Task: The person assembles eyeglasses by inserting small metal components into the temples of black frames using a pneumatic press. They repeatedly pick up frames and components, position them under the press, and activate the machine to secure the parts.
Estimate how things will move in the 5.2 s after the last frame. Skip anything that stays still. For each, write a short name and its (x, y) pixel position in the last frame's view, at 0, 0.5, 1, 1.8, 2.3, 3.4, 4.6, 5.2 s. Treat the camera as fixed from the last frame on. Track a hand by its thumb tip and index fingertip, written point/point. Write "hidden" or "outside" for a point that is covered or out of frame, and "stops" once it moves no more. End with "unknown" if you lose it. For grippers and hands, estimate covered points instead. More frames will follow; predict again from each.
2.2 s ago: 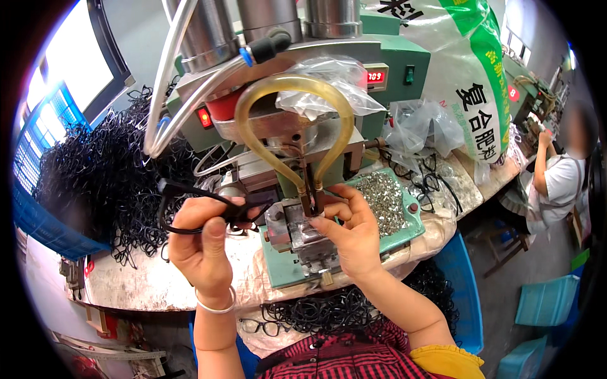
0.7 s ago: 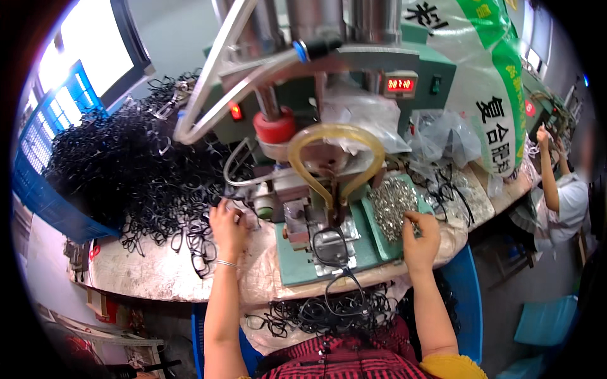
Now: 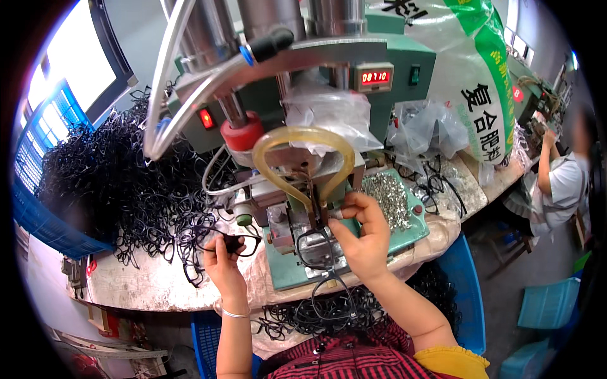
black eyeglass frame: (228, 243) (229, 242) (329, 268) (328, 273) (328, 273) hidden hidden hidden
black eyeglass frame: hidden hidden hidden (226, 208) (226, 239) (217, 228) (330, 273) (330, 273)
black eyeglass frame: hidden hidden hidden hidden hidden hidden (221, 216) (215, 257)
left hand: (217, 239)/(221, 236) (239, 237)/(252, 243) (328, 282)/(337, 272) (245, 225)/(243, 218) (211, 227)/(213, 229) (230, 228)/(232, 229) (215, 201)/(204, 201) (226, 266)/(222, 259)
right hand: (332, 221)/(342, 197) (327, 239)/(340, 197) (392, 243)/(400, 228) (398, 211)/(399, 206) (372, 225)/(372, 215) (322, 227)/(332, 197) (385, 195)/(386, 190) (396, 231)/(395, 223)

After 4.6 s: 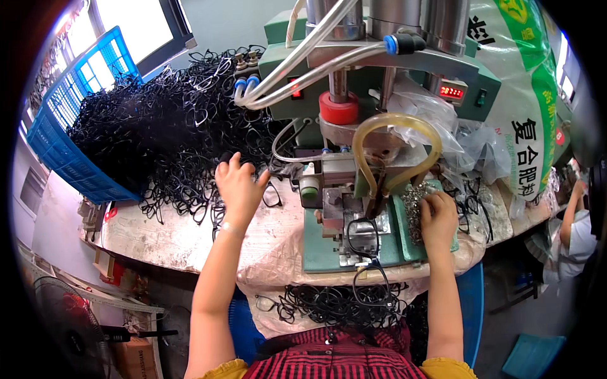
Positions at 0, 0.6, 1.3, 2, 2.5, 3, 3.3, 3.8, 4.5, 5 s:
black eyeglass frame: (266, 189) (249, 228) (302, 222) (371, 258) (362, 265) (362, 265) (362, 265) (362, 265) hidden hidden
black eyeglass frame: hidden hidden hidden hidden hidden hidden (261, 209) (283, 170) (369, 253) (369, 262)
left hand: (262, 174)/(251, 171) (256, 239)/(254, 232) (302, 249)/(313, 243) (347, 268)/(362, 262) (211, 234)/(216, 226) (241, 204)/(243, 202) (254, 203)/(259, 199) (284, 188)/(285, 179) (367, 270)/(380, 263) (286, 244)/(281, 232)
right hand: (427, 203)/(429, 199) (432, 239)/(433, 231) (379, 229)/(396, 194) (403, 202)/(406, 198) (422, 207)/(424, 199) (432, 233)/(433, 228) (387, 214)/(393, 199) (372, 215)/(387, 189) (425, 224)/(432, 216) (456, 221)/(454, 215)

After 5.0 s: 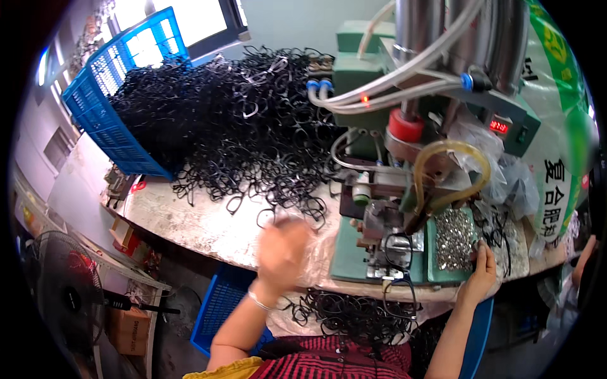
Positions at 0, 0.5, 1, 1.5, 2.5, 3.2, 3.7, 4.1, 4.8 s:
black eyeglass frame: hidden hidden (255, 187) (339, 201) (398, 276) (398, 276) (398, 276) hidden hidden
black eyeglass frame: hidden hidden hidden hidden hidden hidden (258, 200) (345, 192) (395, 273)
left hand: (318, 247)/(315, 235) (239, 208)/(234, 205) (263, 181)/(259, 187) (341, 204)/(345, 199) (313, 266)/(317, 255) (243, 228)/(245, 219) (262, 200)/(260, 197) (359, 204)/(360, 199) (390, 289)/(404, 279)
right hand: (479, 249)/(479, 243) (460, 251)/(463, 245) (430, 244)/(434, 234) (408, 231)/(428, 205) (463, 239)/(466, 233) (471, 271)/(474, 265) (417, 231)/(425, 219) (407, 231)/(428, 204) (442, 242)/(446, 236)

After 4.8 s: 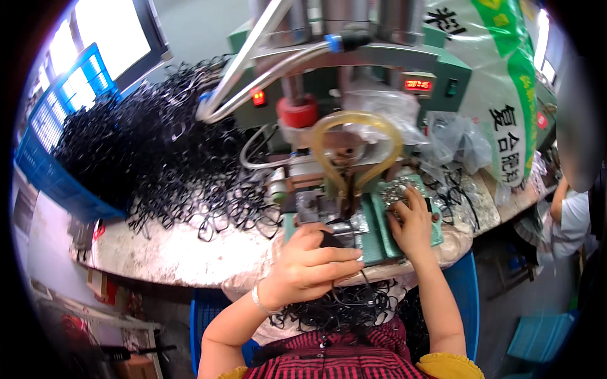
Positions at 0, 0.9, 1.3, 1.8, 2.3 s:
black eyeglass frame: hidden (211, 227) (237, 201) (256, 186) (305, 236)
left hand: (347, 278)/(357, 265) (213, 230)/(214, 225) (236, 200)/(237, 202) (253, 194)/(251, 177) (320, 255)/(323, 250)
right hand: (397, 216)/(400, 209) (435, 228)/(435, 222) (369, 209)/(374, 194) (351, 213)/(365, 184) (356, 232)/(365, 190)

